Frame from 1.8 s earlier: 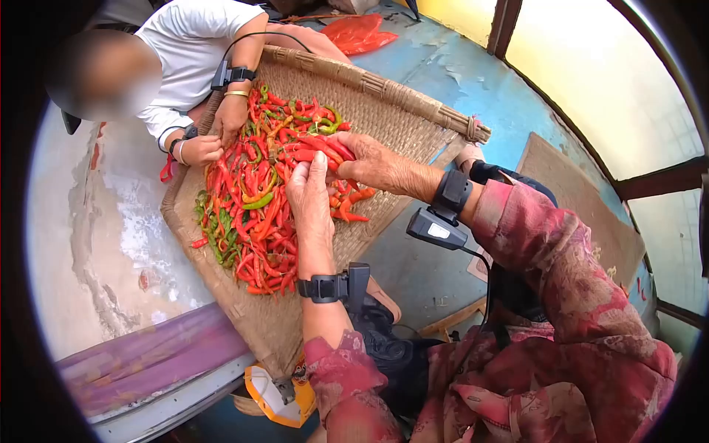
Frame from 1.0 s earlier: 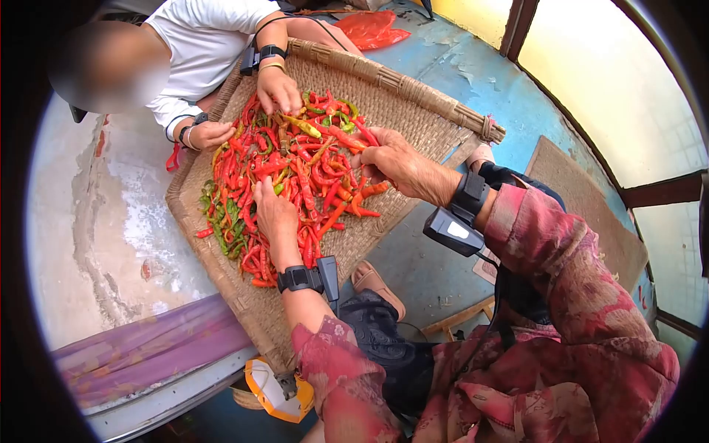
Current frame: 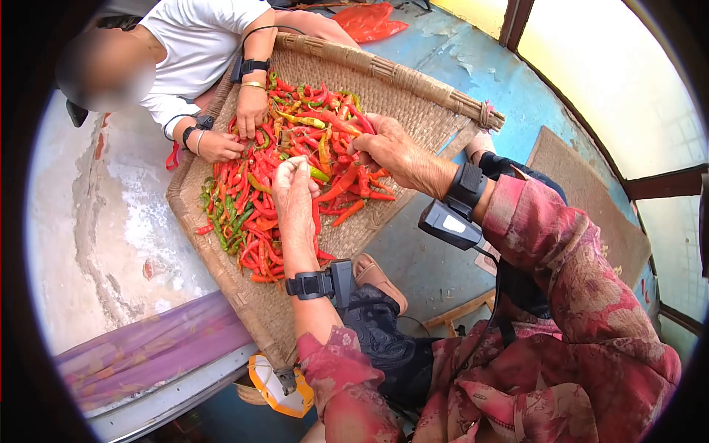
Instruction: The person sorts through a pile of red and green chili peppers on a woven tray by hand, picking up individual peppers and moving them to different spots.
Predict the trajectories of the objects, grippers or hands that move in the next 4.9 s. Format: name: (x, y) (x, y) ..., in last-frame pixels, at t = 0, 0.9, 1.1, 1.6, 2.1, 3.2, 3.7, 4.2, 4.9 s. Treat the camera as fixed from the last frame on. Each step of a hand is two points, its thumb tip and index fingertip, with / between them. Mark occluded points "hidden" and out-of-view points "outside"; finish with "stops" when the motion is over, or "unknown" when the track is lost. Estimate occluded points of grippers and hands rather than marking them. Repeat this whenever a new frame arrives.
bunch of red chili peppers: (348, 123) (352, 119) (357, 115) (358, 112) (365, 103) (353, 120) (349, 129) (361, 116) (363, 111)
curved yellow-orange chili pepper: (316, 173) (310, 143) (282, 160) (250, 176) (250, 176) (250, 176) (250, 176) hidden hidden
slender orange chili pepper: hidden (335, 131) (335, 131) (335, 131) (315, 117) hidden hidden hidden hidden
left hand: (303, 161)/(305, 158) (322, 151)/(324, 159) (275, 154)/(281, 156) (328, 151)/(318, 144) (320, 144)/(320, 143) (312, 152)/(317, 151) (354, 150)/(357, 150) (261, 180)/(259, 177) (253, 176)/(248, 174)
right hand: (352, 144)/(347, 137) (357, 144)/(352, 139) (360, 138)/(356, 133) (362, 134)/(360, 131) (366, 127)/(363, 123) (353, 126)/(356, 136) (337, 137)/(333, 143) (357, 114)/(350, 127) (357, 112)/(350, 126)

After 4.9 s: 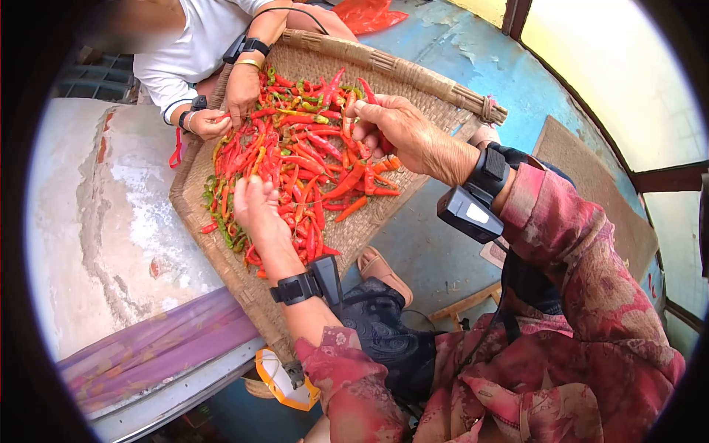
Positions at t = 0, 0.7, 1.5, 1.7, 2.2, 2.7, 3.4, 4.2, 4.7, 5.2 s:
handful of red and orange chili peppers: hidden hidden hidden hidden hidden hidden hidden hidden (346, 161) (328, 135)
left hand: (254, 175)/(249, 172) (255, 173)/(249, 174) (243, 174)/(246, 174) (253, 177)/(251, 175) (287, 162)/(282, 155) (350, 182)/(340, 180) (283, 165)/(279, 160) (245, 170)/(253, 168) (311, 165)/(312, 159) (311, 169)/(313, 162)
right hand: (355, 108)/(349, 122) (356, 103)/(351, 117) (359, 103)/(353, 119) (357, 102)/(352, 117) (358, 102)/(351, 118) (349, 107)/(343, 121) (348, 110)/(341, 127) (341, 133)/(348, 137) (357, 187)/(350, 167) (336, 141)/(328, 135)

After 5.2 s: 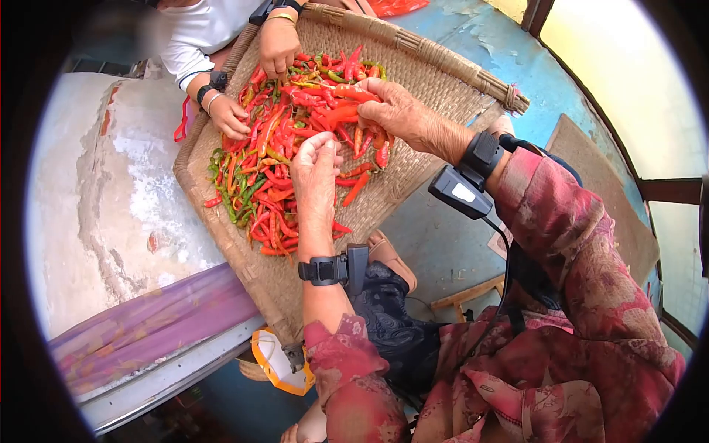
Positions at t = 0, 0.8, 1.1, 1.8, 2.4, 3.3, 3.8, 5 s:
handful of red and orange chili peppers: (352, 105) (365, 109) (352, 124) (375, 115) (370, 171) (369, 121) hidden hidden
left hand: (330, 139)/(332, 134) (251, 149)/(265, 144) (311, 126)/(319, 123) (387, 140)/(374, 136) (332, 139)/(339, 137) (273, 152)/(274, 145) (320, 139)/(321, 135) (353, 136)/(353, 124)
right hand: (361, 112)/(352, 106) (368, 100)/(365, 109) (346, 108)/(329, 116) (368, 96)/(359, 104) (347, 152)/(346, 176) (372, 139)/(363, 121) (354, 147)/(345, 134) (361, 105)/(360, 120)

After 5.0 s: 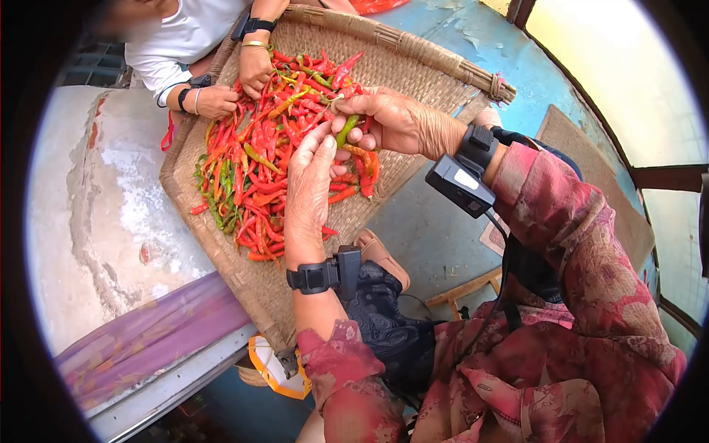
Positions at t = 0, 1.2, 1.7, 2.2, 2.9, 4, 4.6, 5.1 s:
green chili pepper: (347, 128) (329, 140) hidden hidden hidden hidden hidden hidden
long yellow-orange chili pepper: hidden hidden hidden hidden hidden (339, 148) (329, 130) (317, 134)
left hand: (331, 136)/(333, 123) (346, 144)/(345, 136) (292, 134)/(296, 128) (226, 165)/(207, 168) (345, 132)/(342, 131) (341, 163)/(330, 147) (308, 143)/(304, 136) (303, 147)/(300, 142)
right hand: (338, 103)/(338, 119) (328, 102)/(328, 123) (343, 137)/(351, 138) (360, 154)/(360, 132) (336, 128)/(344, 128) (499, 140)/(489, 143) (488, 134)/(478, 142) (483, 145)/(471, 151)

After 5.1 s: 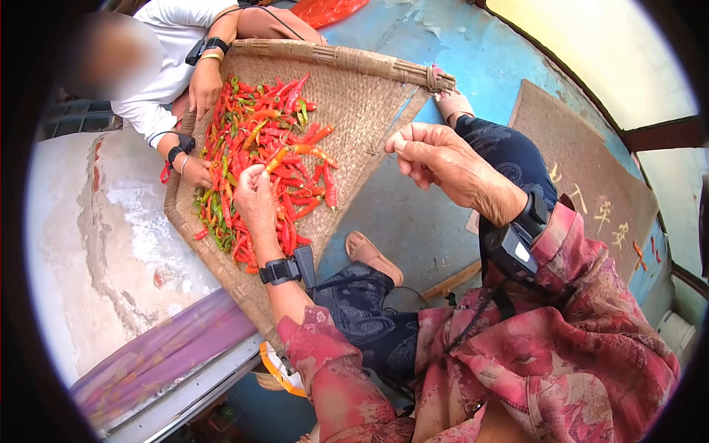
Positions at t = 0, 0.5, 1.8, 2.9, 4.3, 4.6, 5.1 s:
long yellow-orange chili pepper: (277, 158) (268, 143) (271, 141) hidden hidden hidden hidden
left hand: (266, 172)/(264, 168) (252, 161)/(248, 154) (254, 157)/(249, 156) (275, 164)/(257, 163) (333, 174)/(328, 161) (290, 149)/(289, 148) (245, 169)/(249, 172)
right hand: (400, 146)/(391, 154) (403, 145)/(394, 154) (389, 152)/(389, 165) (385, 161)/(386, 173) (380, 166)/(385, 181) (348, 172)/(361, 179) (344, 192)/(321, 188)

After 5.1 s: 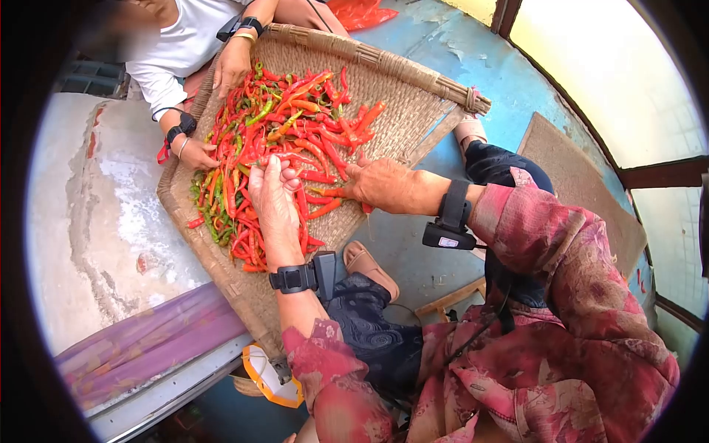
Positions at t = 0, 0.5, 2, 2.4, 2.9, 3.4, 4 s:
small red chili pepper: hidden hidden (351, 183) (343, 184) (329, 178) (324, 177) hidden
left hand: (271, 156)/(274, 160) (216, 189)/(223, 182) (336, 169)/(332, 165) (261, 176)/(253, 171) (317, 186)/(314, 180) (241, 249)/(227, 252) (272, 186)/(262, 188)
right hand: (369, 197)/(345, 189) (332, 147)/(336, 148) (353, 159)/(359, 151) (363, 188)/(367, 178) (342, 171)/(343, 156) (350, 168)/(349, 159) (347, 182)/(349, 173)

